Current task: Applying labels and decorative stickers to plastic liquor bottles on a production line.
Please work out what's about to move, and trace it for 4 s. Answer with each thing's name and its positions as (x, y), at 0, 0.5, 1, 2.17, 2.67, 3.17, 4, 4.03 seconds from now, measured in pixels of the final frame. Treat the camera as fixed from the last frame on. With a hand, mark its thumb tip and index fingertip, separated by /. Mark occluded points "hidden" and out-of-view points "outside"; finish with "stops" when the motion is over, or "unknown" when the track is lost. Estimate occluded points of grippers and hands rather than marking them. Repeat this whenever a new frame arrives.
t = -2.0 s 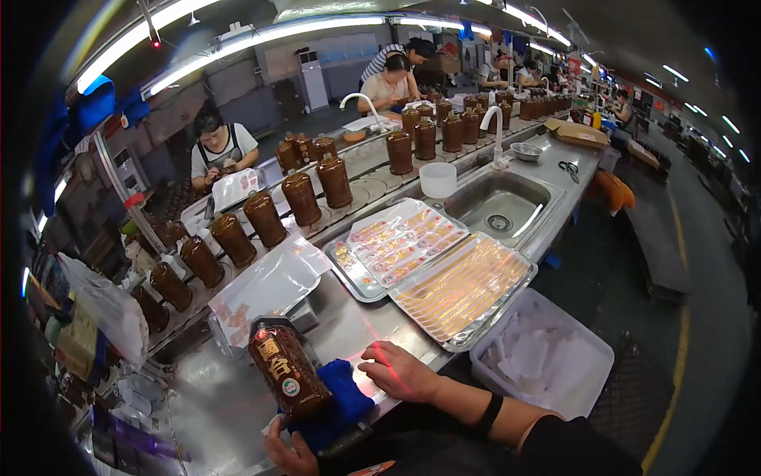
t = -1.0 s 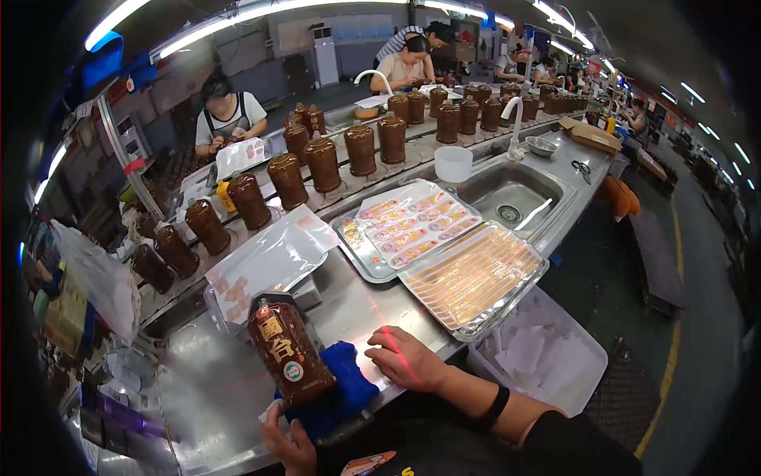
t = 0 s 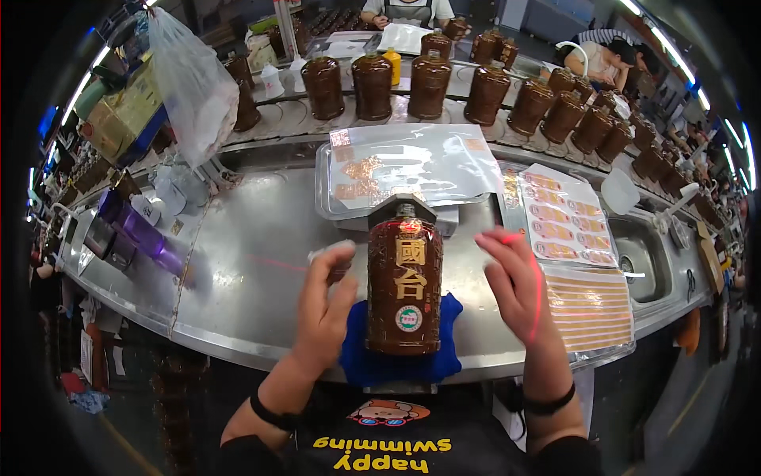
left hand: (352, 280)/(348, 250) (403, 261)/(380, 223) (399, 259)/(377, 221) (403, 248)/(388, 216) (374, 251)/(368, 216) (393, 271)/(374, 221) (406, 281)/(369, 229) (406, 280)/(369, 228)
right hand: (488, 263)/(481, 241) (424, 225)/(426, 218) (417, 227)/(422, 221) (438, 285)/(433, 242) (413, 307)/(419, 261) (424, 318)/(425, 270) (430, 335)/(428, 291) (431, 335)/(430, 290)

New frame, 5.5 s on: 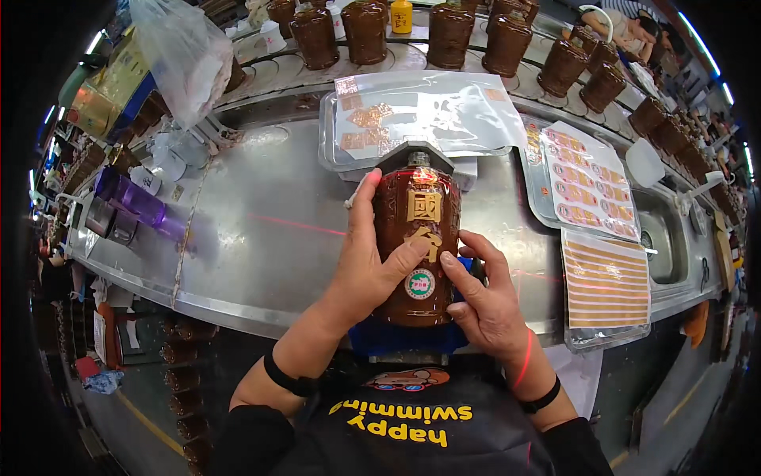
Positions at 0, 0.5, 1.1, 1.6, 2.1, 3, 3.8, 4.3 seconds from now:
green scraper with black grip: hidden hidden hidden (475, 298) (510, 269) (486, 169) (446, 161) (444, 162)
left hand: (420, 238)/(378, 175) (407, 235)/(377, 180) (408, 336)/(424, 266) (429, 344)/(446, 285) (429, 339)/(449, 271) (405, 184)/(406, 148) (426, 240)/(442, 194) (419, 216)/(438, 181)
right hand: (444, 306)/(442, 256) (439, 309)/(440, 258) (445, 317)/(453, 257) (449, 312)/(467, 249) (501, 270)/(515, 247) (471, 163)/(474, 146) (432, 153)/(433, 153) (433, 149)/(434, 151)

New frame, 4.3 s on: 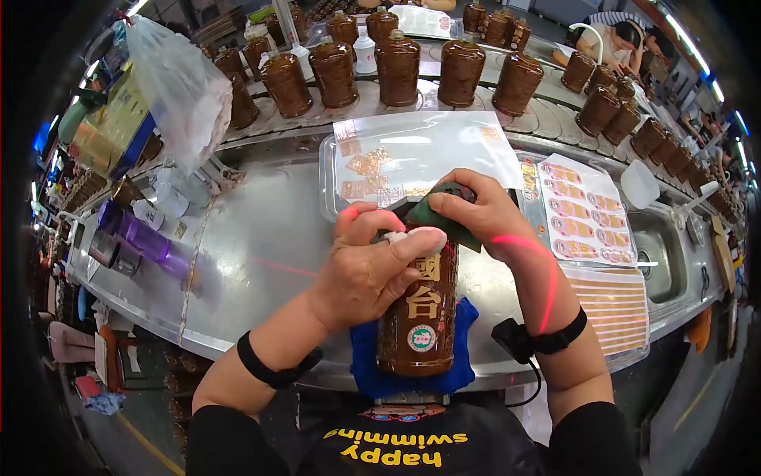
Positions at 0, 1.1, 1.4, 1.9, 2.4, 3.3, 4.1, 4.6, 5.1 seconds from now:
green scraper with black grip: (444, 213) (408, 308) (501, 296) (495, 304) (494, 303) (501, 311) (451, 242) (452, 254) (486, 286)
left hand: (420, 270)/(438, 237) (382, 248)/(380, 209) (431, 314)/(453, 272) (418, 355)/(436, 314) (420, 376)/(433, 319) (427, 403)/(428, 359) (402, 394)/(399, 363) (393, 395)/(386, 364) (407, 334)/(425, 289)
right hand: (432, 201)/(433, 200) (435, 318)/(422, 304) (493, 298)/(497, 284) (487, 304)/(492, 291) (486, 299)/(491, 289) (494, 311)/(498, 300) (443, 230)/(447, 216) (446, 254)/(451, 237) (486, 266)/(485, 258)

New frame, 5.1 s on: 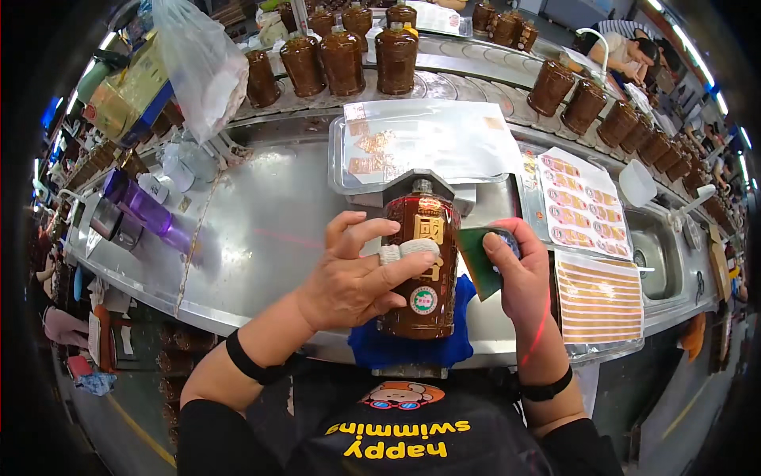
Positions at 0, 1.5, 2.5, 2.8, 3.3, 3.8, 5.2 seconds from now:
brown liquor bottle with gold characters: (421, 264) (404, 256) (422, 257) stops
gold decorative sticker strip: hidden hidden (445, 334) (423, 329) (423, 324) stops
left hand: (409, 299)/(429, 254) (389, 334)/(380, 294) (445, 340)/(431, 329) (396, 323)/(388, 324) (397, 320)/(384, 320) (389, 316)/(375, 325) (391, 316)/(375, 324)
right hand: (487, 237)/(485, 231) (573, 267)/(577, 249) (451, 350)/(461, 341) (445, 340)/(456, 333) (444, 331)/(455, 325) stops

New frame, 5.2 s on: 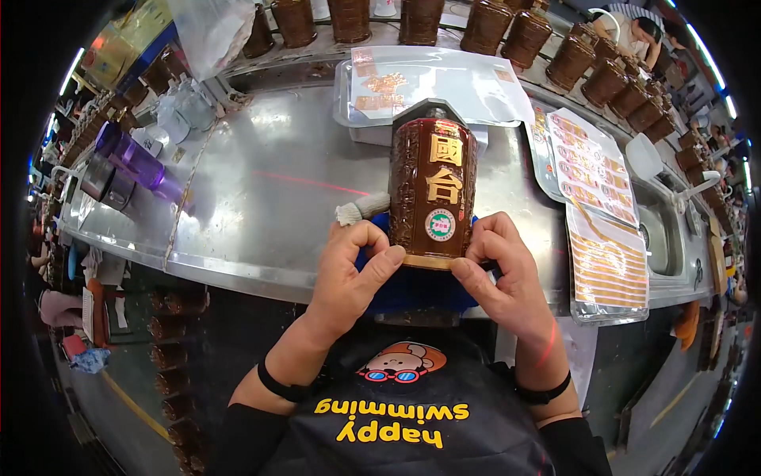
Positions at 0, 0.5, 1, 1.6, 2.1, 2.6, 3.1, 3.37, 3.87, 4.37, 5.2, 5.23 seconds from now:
gold decorative sticker strip: (429, 262) (428, 261) (431, 262) (432, 260) (434, 260) (429, 258) (445, 262) (453, 263) (456, 265) (468, 265) stops
left hand: (399, 253)/(381, 263) (392, 250)/(384, 259) (394, 251)/(386, 257) (392, 248)/(390, 253) (383, 280)/(382, 262) (380, 277)/(378, 257) (400, 285)/(403, 286) (409, 293)/(420, 296) (409, 289)/(416, 293) (430, 288)/(438, 298) (424, 279)/(435, 287) (423, 280)/(434, 289)
right hand: (453, 269)/(471, 269) (457, 268)/(477, 265) (460, 267)/(480, 267) (463, 267)/(484, 267) (465, 266)/(487, 266) (465, 265)/(488, 264) (481, 252)/(481, 267) (474, 268)/(483, 267) (478, 275)/(493, 272) (477, 269)/(491, 274) stops

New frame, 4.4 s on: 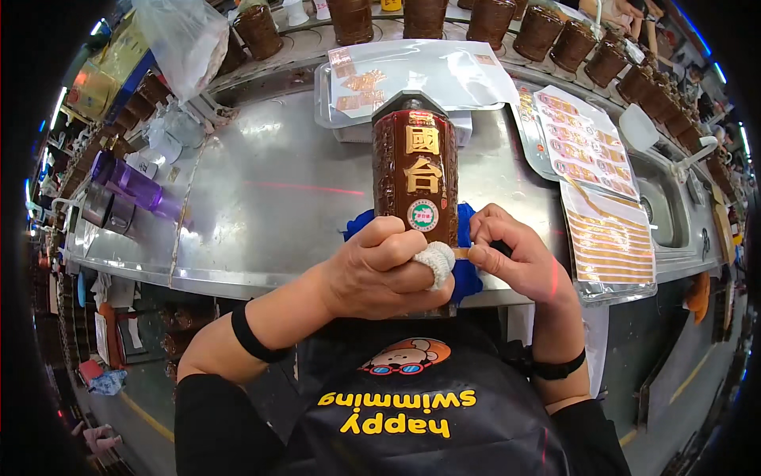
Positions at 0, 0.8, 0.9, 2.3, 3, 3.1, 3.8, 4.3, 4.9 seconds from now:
left hand: (423, 280)/(431, 289) (417, 271)/(428, 279) (416, 272)/(427, 280) (407, 282)/(415, 286) (408, 284)/(417, 284) (405, 284)/(413, 284) (416, 274)/(429, 283) (412, 277)/(424, 284) (409, 276)/(419, 282)

